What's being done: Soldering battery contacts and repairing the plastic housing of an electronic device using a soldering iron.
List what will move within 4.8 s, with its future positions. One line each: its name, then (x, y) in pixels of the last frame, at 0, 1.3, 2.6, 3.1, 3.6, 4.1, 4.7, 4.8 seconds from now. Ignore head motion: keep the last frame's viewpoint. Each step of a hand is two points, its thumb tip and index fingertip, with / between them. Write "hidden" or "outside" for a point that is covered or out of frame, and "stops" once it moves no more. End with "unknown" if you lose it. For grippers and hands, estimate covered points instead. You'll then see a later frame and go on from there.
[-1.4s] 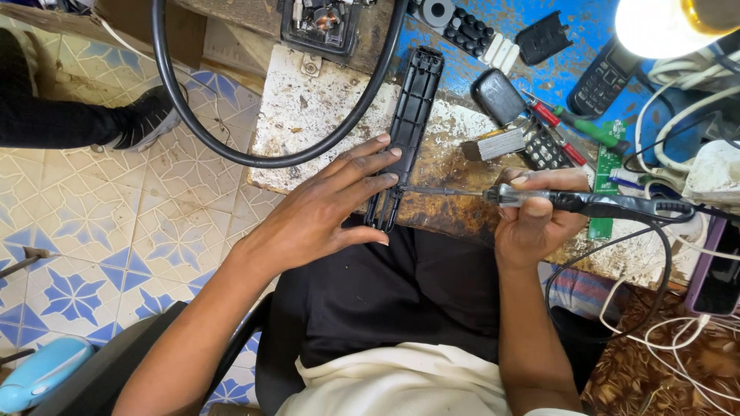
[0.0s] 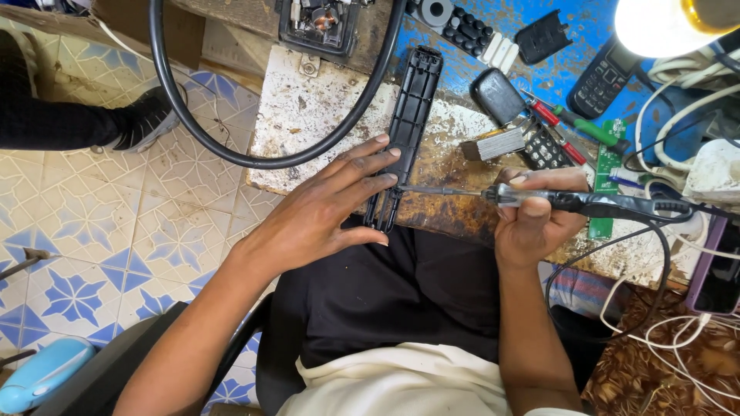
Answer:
right hand: (541, 205)/(527, 190) (560, 204)/(537, 191) (556, 204)/(538, 191) (540, 199)/(524, 188) (540, 196)/(522, 187) (544, 196)/(525, 188) (550, 195)/(532, 188) (551, 196)/(532, 189)

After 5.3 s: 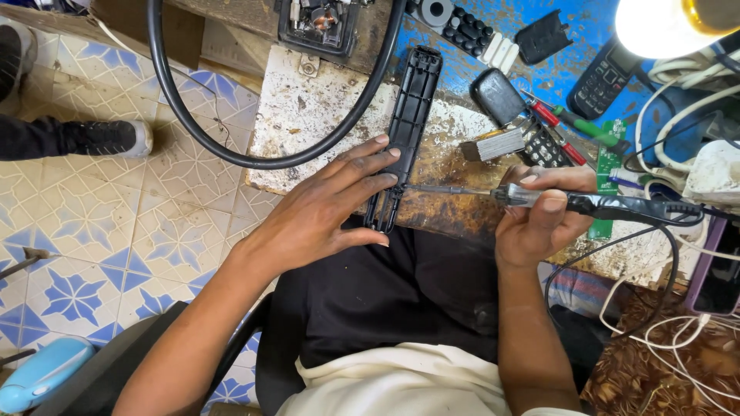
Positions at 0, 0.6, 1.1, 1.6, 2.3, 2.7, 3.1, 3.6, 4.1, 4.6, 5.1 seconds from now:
soldering iron: (562, 201) (563, 206) (540, 199) (530, 197) (550, 197) (553, 165) (536, 162) (519, 156) (519, 156) (518, 156) (511, 157)
small metal transformer with yellow core: (495, 144) (495, 144) (495, 144) (495, 144) (495, 144) (492, 145) (469, 137) stops
left hand: (390, 247)/(399, 181) (392, 249)/(399, 176) (388, 250)/(396, 162) (387, 250)/(395, 161) (388, 251)/(396, 162) (385, 249)/(394, 160) (384, 251)/(388, 160) (386, 249)/(387, 163) (396, 247)/(391, 166) stops
right hand: (559, 199)/(539, 189) (558, 203)/(541, 194) (529, 207)/(515, 188) (516, 207)/(505, 183) (549, 204)/(530, 183) (562, 151)/(544, 159) (537, 149)/(527, 155) (519, 139)/(509, 150) (521, 140)/(511, 151) (517, 140)/(508, 150) (511, 139)/(501, 151)

